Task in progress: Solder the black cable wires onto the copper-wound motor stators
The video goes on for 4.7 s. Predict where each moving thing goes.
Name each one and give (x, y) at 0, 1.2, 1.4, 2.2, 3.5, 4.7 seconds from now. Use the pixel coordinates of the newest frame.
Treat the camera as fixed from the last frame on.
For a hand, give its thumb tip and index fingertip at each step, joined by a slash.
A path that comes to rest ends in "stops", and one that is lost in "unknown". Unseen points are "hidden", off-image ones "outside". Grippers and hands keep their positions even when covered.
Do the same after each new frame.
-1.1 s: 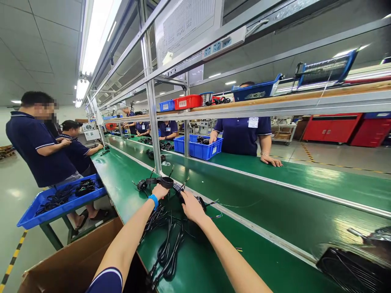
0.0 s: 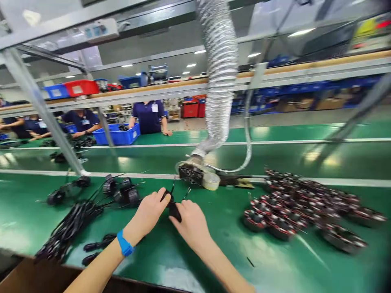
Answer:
soldering iron: hidden hidden hidden (273, 245) (236, 248) (232, 248)
copper-wound motor stator: hidden hidden hidden (260, 220) (217, 236) (212, 240)
black round housing with cable: (175, 212) (157, 233) stops
black round housing with cable: (167, 197) (158, 210) stops
thin silver solder wire: (155, 170) (155, 170) (155, 170) (155, 170) (169, 162) (176, 158)
left hand: (159, 203)/(169, 195) (164, 172)/(168, 171) (161, 154)/(165, 156) (193, 284)/(206, 275) (201, 222)/(202, 230) (204, 224)/(208, 233)

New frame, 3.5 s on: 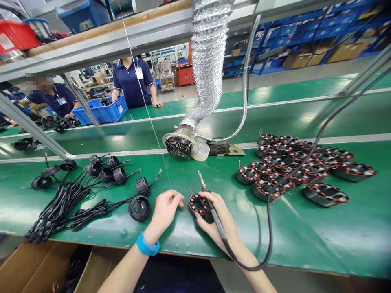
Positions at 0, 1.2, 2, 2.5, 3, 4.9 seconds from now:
soldering iron: (214, 214) (211, 214) (207, 213) (203, 209) (204, 211) hidden
copper-wound motor stator: (199, 204) (194, 208) (194, 209) (189, 205) (183, 203) (184, 203)
black round housing with cable: (139, 208) (139, 208) (139, 208) (139, 208) (157, 221) (161, 218)
thin silver solder wire: (156, 137) (167, 131) (155, 133) (85, 138) (148, 127) (151, 130)
left hand: (183, 194)/(185, 200) (186, 195)/(189, 203) (191, 207)/(191, 212) (118, 211)/(123, 215) (170, 203)/(171, 205) (175, 189)/(172, 196)
right hand: (198, 208)/(199, 193) (193, 213)/(193, 197) (191, 214)/(192, 199) (188, 209)/(190, 196) (185, 205)/(187, 191) unknown

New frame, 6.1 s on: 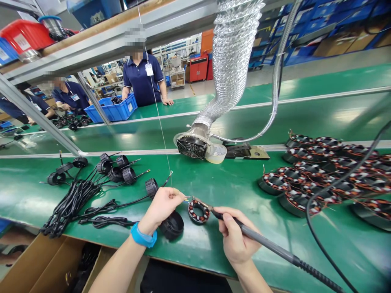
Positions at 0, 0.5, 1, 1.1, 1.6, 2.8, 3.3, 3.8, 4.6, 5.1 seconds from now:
soldering iron: (243, 229) (221, 214) (204, 211) (204, 212) (201, 212) (228, 224) (243, 246) (236, 237) (226, 223) (203, 218)
left hand: (185, 197)/(186, 202) (185, 197)/(187, 202) (189, 198)/(185, 207) (188, 199)/(185, 208) (189, 200)/(185, 208) (190, 205)/(187, 208) (188, 204)/(186, 208) (189, 203)/(186, 207) (190, 203)/(186, 207) (192, 200)/(187, 208)
right hand: (225, 212)/(215, 210) (206, 200)/(201, 191) (195, 200)/(185, 186) (195, 201)/(185, 187) (194, 202)/(182, 188) (211, 208)/(208, 197) (220, 224)/(213, 221) unknown

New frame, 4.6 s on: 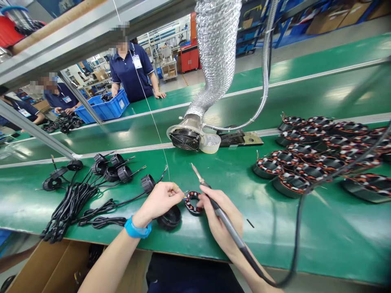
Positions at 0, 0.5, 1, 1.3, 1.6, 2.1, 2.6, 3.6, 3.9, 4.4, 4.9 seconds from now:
soldering iron: (220, 212) (198, 209) (202, 214) (206, 213) (211, 215) (208, 216) (211, 216) (232, 246) (238, 242) (239, 242) (238, 246)
right hand: (207, 201)/(202, 190) (190, 198)/(181, 182) (193, 203)/(185, 189) (193, 202)/(188, 189) (198, 205)/(194, 192) (197, 202)/(196, 190) (196, 205)/(202, 189) (217, 227)/(208, 224) (226, 227)/(216, 221) (225, 224)/(217, 218) (226, 229)/(216, 223)

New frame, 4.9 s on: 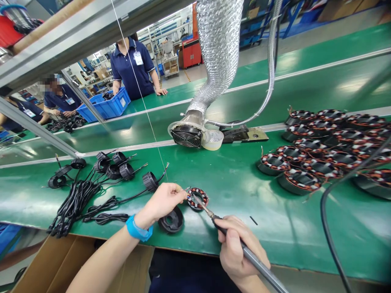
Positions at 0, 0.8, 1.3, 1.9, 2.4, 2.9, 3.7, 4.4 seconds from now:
soldering iron: (239, 243) (238, 242) (239, 239) (239, 236) (238, 233) (238, 233) (238, 234) (241, 239)
black round housing with cable: (171, 220) (171, 219) (171, 219) (171, 219) (170, 217) (170, 215) (170, 213) (169, 211)
thin silver solder wire: (153, 132) (152, 133) (152, 133) (150, 128) (150, 123) (150, 122) stops
left hand: (190, 194)/(184, 202) (192, 193)/(185, 200) (190, 194)/(184, 200) (190, 193)/(183, 200) (189, 197)/(182, 199) (194, 195)/(184, 202) (191, 188)/(187, 194) (191, 188)/(186, 192)

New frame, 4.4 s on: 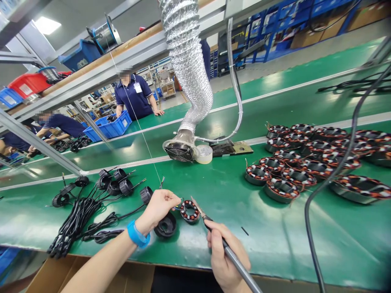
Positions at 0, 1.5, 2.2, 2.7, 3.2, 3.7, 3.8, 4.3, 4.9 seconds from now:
soldering iron: (225, 245) (227, 218) (210, 237) (200, 230) (204, 229) (207, 228) (208, 229) (208, 226) (207, 225)
copper-wound motor stator: (189, 211) (186, 179) stops
copper-wound motor stator: (282, 189) (214, 203) (191, 220) (189, 224) (193, 226) (195, 223) stops
black round housing with cable: (165, 225) (166, 189) stops
thin silver solder wire: (145, 140) (145, 150) (146, 150) (142, 154) (144, 146) (145, 149) (145, 148) (146, 156) (149, 148)
left hand: (183, 200)/(179, 205) (187, 217)/(192, 225) (182, 207)/(187, 209) (177, 216)/(176, 226) (186, 209)/(190, 214) (186, 207)/(181, 218) (184, 203)/(184, 216) (186, 229)/(191, 241) (157, 179)/(151, 188)
right hand: (214, 230)/(205, 223) (219, 210)/(208, 199) (197, 228)/(190, 217) (192, 232)/(186, 208) (193, 242)/(187, 214) (193, 234)/(189, 214) (193, 231)/(189, 212) (193, 228)/(191, 211) (193, 226)/(191, 211)

